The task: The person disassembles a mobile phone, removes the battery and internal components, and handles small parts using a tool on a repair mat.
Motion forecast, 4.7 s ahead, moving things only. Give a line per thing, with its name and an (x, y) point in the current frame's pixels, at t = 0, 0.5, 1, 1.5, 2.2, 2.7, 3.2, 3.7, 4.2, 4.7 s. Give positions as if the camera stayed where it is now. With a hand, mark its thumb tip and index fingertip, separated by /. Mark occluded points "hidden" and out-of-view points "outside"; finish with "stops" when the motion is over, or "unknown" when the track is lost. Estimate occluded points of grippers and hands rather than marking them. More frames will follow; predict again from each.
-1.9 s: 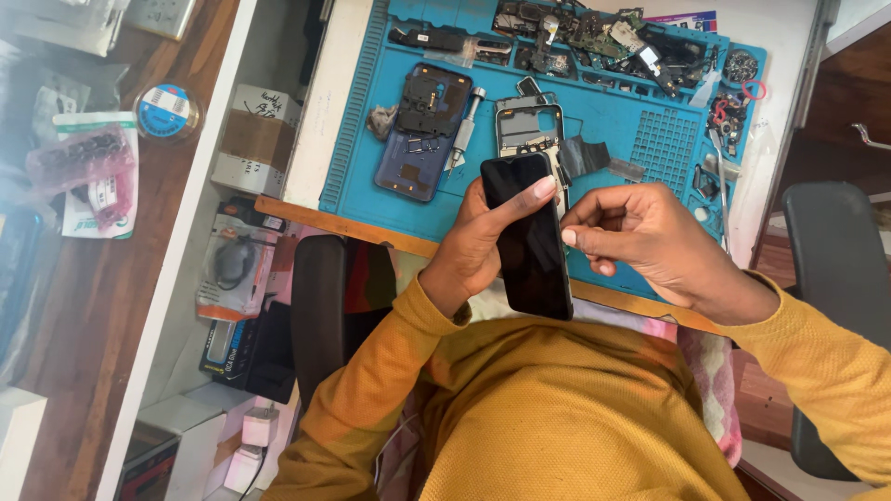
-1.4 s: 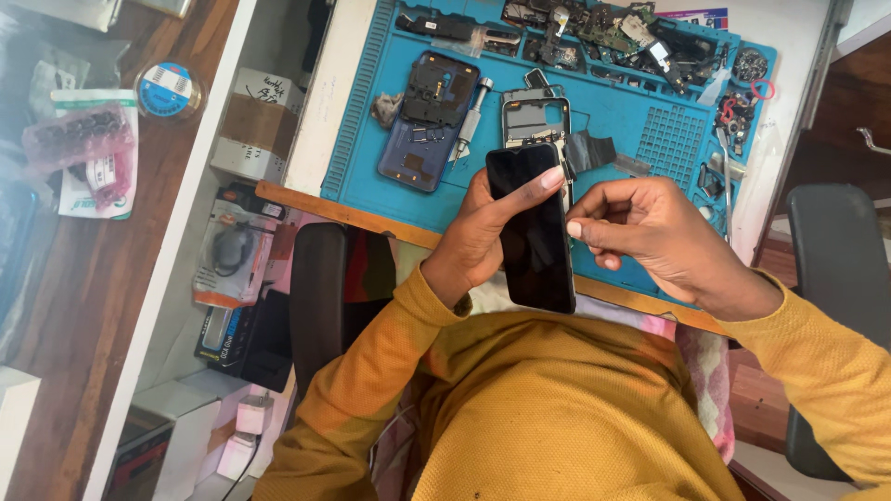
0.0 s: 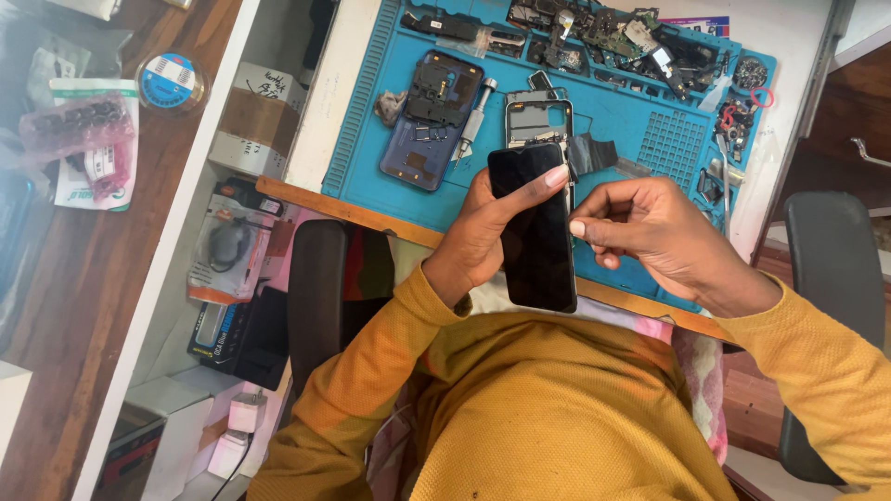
left hand: (552, 181)/(552, 169) (552, 179)/(552, 165) (554, 177)/(553, 167) (554, 177)/(551, 167) (554, 179)/(550, 164) (555, 179)/(553, 164) (554, 177)/(552, 166) (554, 179)/(554, 166) (541, 167)/(542, 155) (534, 160)/(537, 151)
right hand: (579, 229)/(576, 230) (579, 226)/(579, 230) (578, 227)/(580, 231) (579, 226)/(582, 232) (580, 224)/(581, 232) (579, 225)/(581, 234) (580, 226)/(582, 234) (580, 228)/(579, 234) (593, 214)/(579, 223) (633, 176)/(606, 168)

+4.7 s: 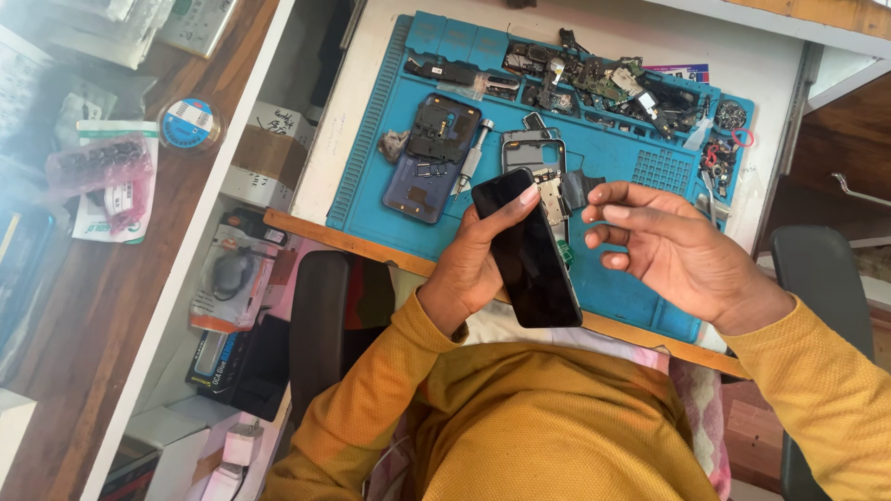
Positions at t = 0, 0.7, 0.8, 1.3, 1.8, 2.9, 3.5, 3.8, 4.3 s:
right hand: (620, 210)/(595, 203) (605, 244)/(610, 226) (604, 246)/(608, 230) (604, 245)/(602, 235) (615, 213)/(598, 218) (607, 226)/(590, 214) (615, 229)/(608, 213) (627, 226)/(618, 211) (634, 210)/(623, 206)

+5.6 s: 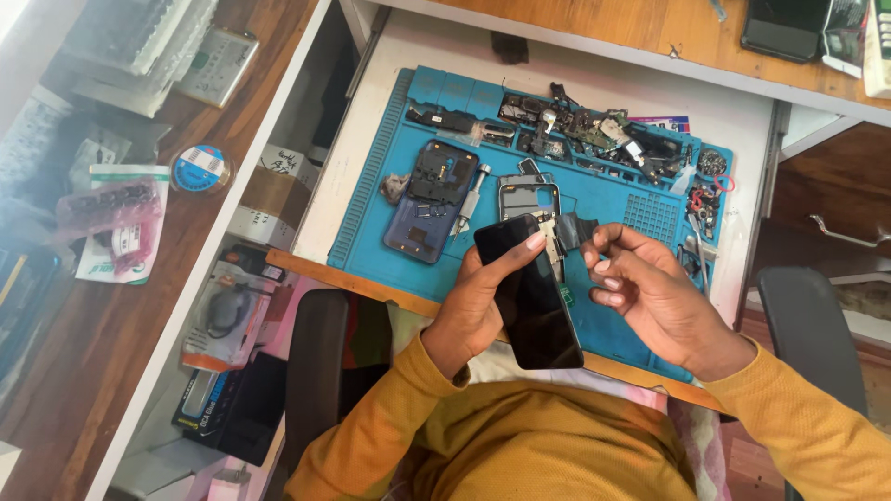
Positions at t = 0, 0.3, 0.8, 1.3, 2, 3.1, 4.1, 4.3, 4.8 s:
phone body with black screen and battery: (529, 292) (526, 290) (528, 290) (528, 289) (529, 289) (524, 286) (526, 285) (526, 282) (513, 283)
left hand: (534, 246)/(533, 230) (533, 242)/(531, 227) (531, 245)/(525, 223) (533, 242)/(529, 222) (532, 242)/(531, 224) (529, 240)/(529, 221) (529, 240)/(530, 221) (528, 236)/(518, 218) (504, 219)/(520, 223)
right hand: (603, 265)/(601, 251) (594, 264)/(595, 243) (603, 261)/(590, 242) (595, 265)/(587, 251) (600, 254)/(599, 245) (611, 233)/(592, 242) (619, 225)/(638, 254) (602, 235)/(611, 249) (646, 206)/(689, 236)

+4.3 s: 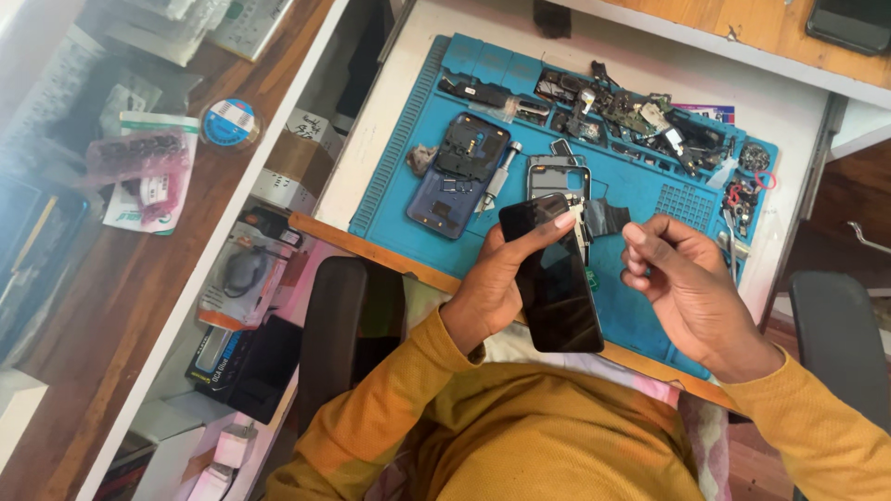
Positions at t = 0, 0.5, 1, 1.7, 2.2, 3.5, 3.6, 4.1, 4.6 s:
phone body with black screen and battery: (551, 274) (540, 274) (493, 274) (485, 274) (487, 274) (490, 270) (490, 272) (490, 267) (494, 263)
thin metal pry tool: (732, 250) (732, 250) (732, 250) (732, 250) (732, 250) (649, 247) (643, 248) (642, 250) (650, 255)
small strip of dark tape: hidden (646, 241) (646, 241) (736, 194) (747, 252) (718, 244) stops
left hand: (559, 227)/(549, 208) (537, 208)/(552, 213) (456, 181)/(541, 183) (448, 184)/(533, 193) (450, 186)/(528, 195) (450, 188)/(522, 197) (448, 189)/(522, 198) (450, 187)/(522, 197) (454, 182)/(529, 194)
right hand: (637, 232)/(644, 247) (686, 206)/(729, 240) (664, 216)/(688, 232) (738, 198)/(736, 182) (764, 245)/(760, 227) (691, 276)/(651, 226) (687, 283)/(634, 233) (690, 279)/(632, 239) (694, 287)/(637, 240)

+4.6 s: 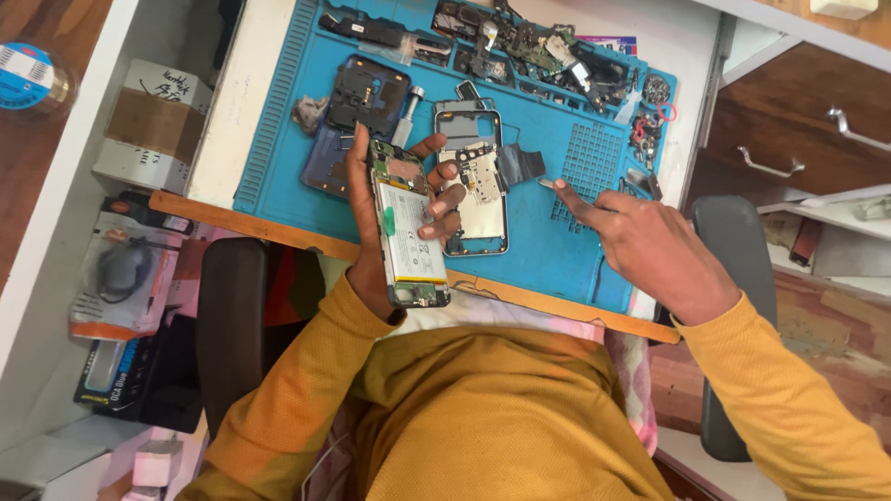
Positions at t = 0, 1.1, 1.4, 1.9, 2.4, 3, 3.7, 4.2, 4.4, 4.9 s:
thin metal pry tool: (574, 199) (577, 229) (569, 237) (558, 230) (550, 230) (549, 227) (545, 228) (542, 230) (547, 234) (570, 220)
left hand: (350, 133)/(439, 140) (351, 133)/(435, 145) (344, 134)/(427, 145) (348, 136)/(428, 143) (345, 138)/(421, 144) (348, 137)/(426, 147) (351, 139)/(428, 150) (361, 131)/(440, 147) stops
right hand: (614, 226)/(557, 183) (554, 243)/(593, 238) (556, 237)/(588, 245) (548, 231)/(557, 234) (542, 238)/(566, 241) (543, 233)/(550, 239) (546, 233)/(563, 236) (543, 237)/(567, 238) (551, 238)/(580, 231) (558, 230)/(578, 249)

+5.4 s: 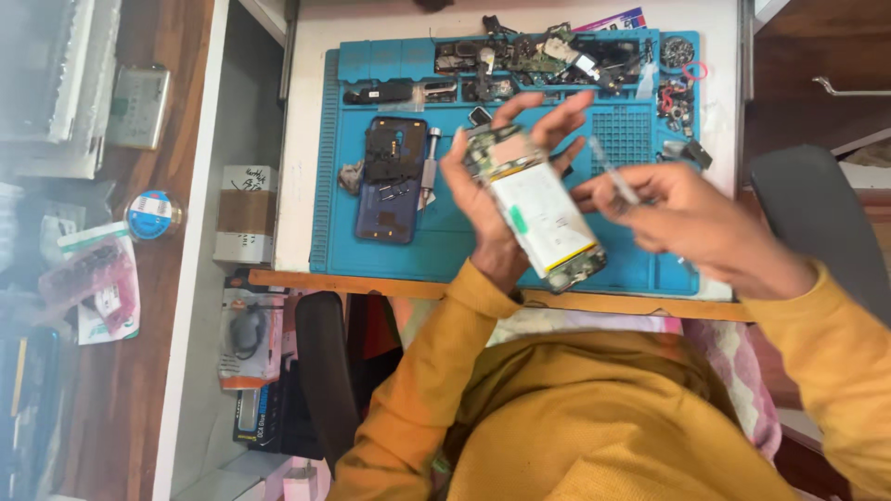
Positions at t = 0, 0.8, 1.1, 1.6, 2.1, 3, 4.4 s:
phone body with black screen and battery: (533, 207) (586, 186) (589, 189) (573, 186) stops
phone middle frame: (502, 190) (482, 183) (480, 188) (464, 191) stops
thin metal pry tool: (629, 195) (643, 204) (655, 185) (573, 218) (562, 236) (586, 205) (530, 257)
crumpled grey wipe: (351, 177) (351, 177) (351, 177) (351, 177) (351, 177) (351, 177) (483, 241)
left hand: (455, 131)/(532, 100) (544, 233)/(532, 195) (521, 245)/(521, 197) (544, 227)/(534, 193) (530, 239)/(526, 220) (332, 228)/(367, 260) (454, 254)/(452, 226)
right hand: (601, 207)/(582, 203) (599, 218)/(599, 196) (613, 204)/(630, 181) (583, 233)/(565, 222) (579, 251)/(567, 239) (598, 223)/(588, 201) (533, 270)/(525, 242)

